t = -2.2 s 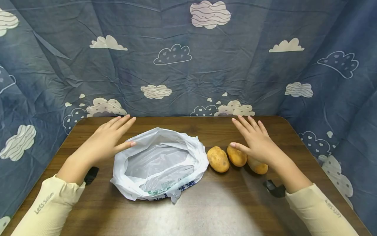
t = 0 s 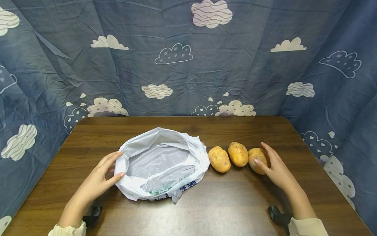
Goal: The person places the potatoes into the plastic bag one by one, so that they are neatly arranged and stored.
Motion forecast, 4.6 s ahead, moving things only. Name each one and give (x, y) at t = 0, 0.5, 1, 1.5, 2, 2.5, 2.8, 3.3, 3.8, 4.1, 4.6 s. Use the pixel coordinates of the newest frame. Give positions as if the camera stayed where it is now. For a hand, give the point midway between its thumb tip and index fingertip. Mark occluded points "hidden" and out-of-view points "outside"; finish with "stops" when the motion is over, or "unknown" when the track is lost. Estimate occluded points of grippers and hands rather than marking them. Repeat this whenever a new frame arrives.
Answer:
yellow potato with grey patch: (258, 161) (258, 160) (258, 160) (259, 160) (261, 158) (262, 155) (261, 152) (259, 147) (256, 140) (250, 134) (235, 127)
right hand: (262, 151) (263, 155) (262, 156) (263, 156) (266, 154) (267, 152) (266, 150) (265, 145) (261, 139) (256, 133) (241, 126)

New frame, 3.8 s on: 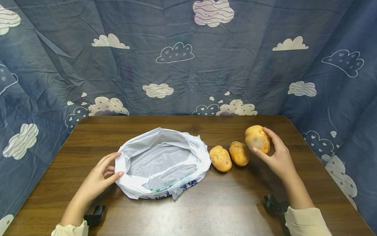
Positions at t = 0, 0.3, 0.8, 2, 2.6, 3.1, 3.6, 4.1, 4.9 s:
yellow potato with grey patch: (257, 140) (252, 134) (237, 127) (180, 131) (155, 145) (143, 161) (142, 169) stops
right hand: (262, 138) (258, 132) (242, 126) (184, 131) (157, 146) (146, 161) (145, 168) (145, 169) (152, 158)

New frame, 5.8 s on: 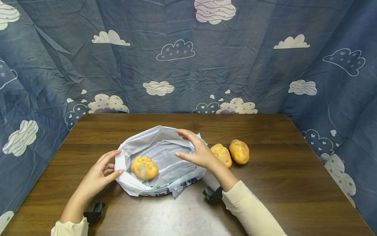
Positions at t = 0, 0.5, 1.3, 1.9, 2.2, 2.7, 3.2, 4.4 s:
yellow potato: (239, 152) (239, 152) (239, 152) (239, 152) (239, 152) (240, 152) (240, 151) (236, 143)
right hand: (182, 141) (200, 140) (228, 138) (245, 143) (248, 145) (246, 148) (247, 149) (243, 143)

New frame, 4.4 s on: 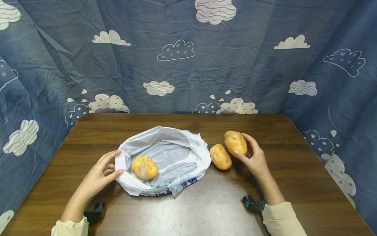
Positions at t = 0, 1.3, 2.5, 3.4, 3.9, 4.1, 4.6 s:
yellow potato: (236, 144) (189, 143) (163, 156) (162, 160) stops
right hand: (243, 143) (196, 143) (168, 154) (168, 157) (170, 155) (172, 153) (187, 149)

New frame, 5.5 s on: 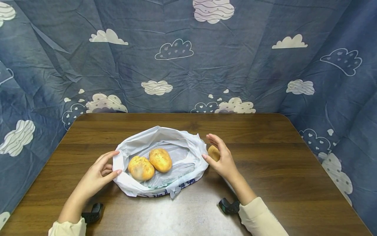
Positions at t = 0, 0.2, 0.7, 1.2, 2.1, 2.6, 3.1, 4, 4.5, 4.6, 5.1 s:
yellow potato: (214, 153) (214, 153) (214, 153) (219, 156) (219, 155) (221, 151) (219, 147) (194, 143) (180, 148) (179, 149) (180, 153)
right hand: (211, 145) (217, 145) (226, 147) (226, 152) (227, 152) (229, 149) (227, 146) (202, 143) (187, 148) stops

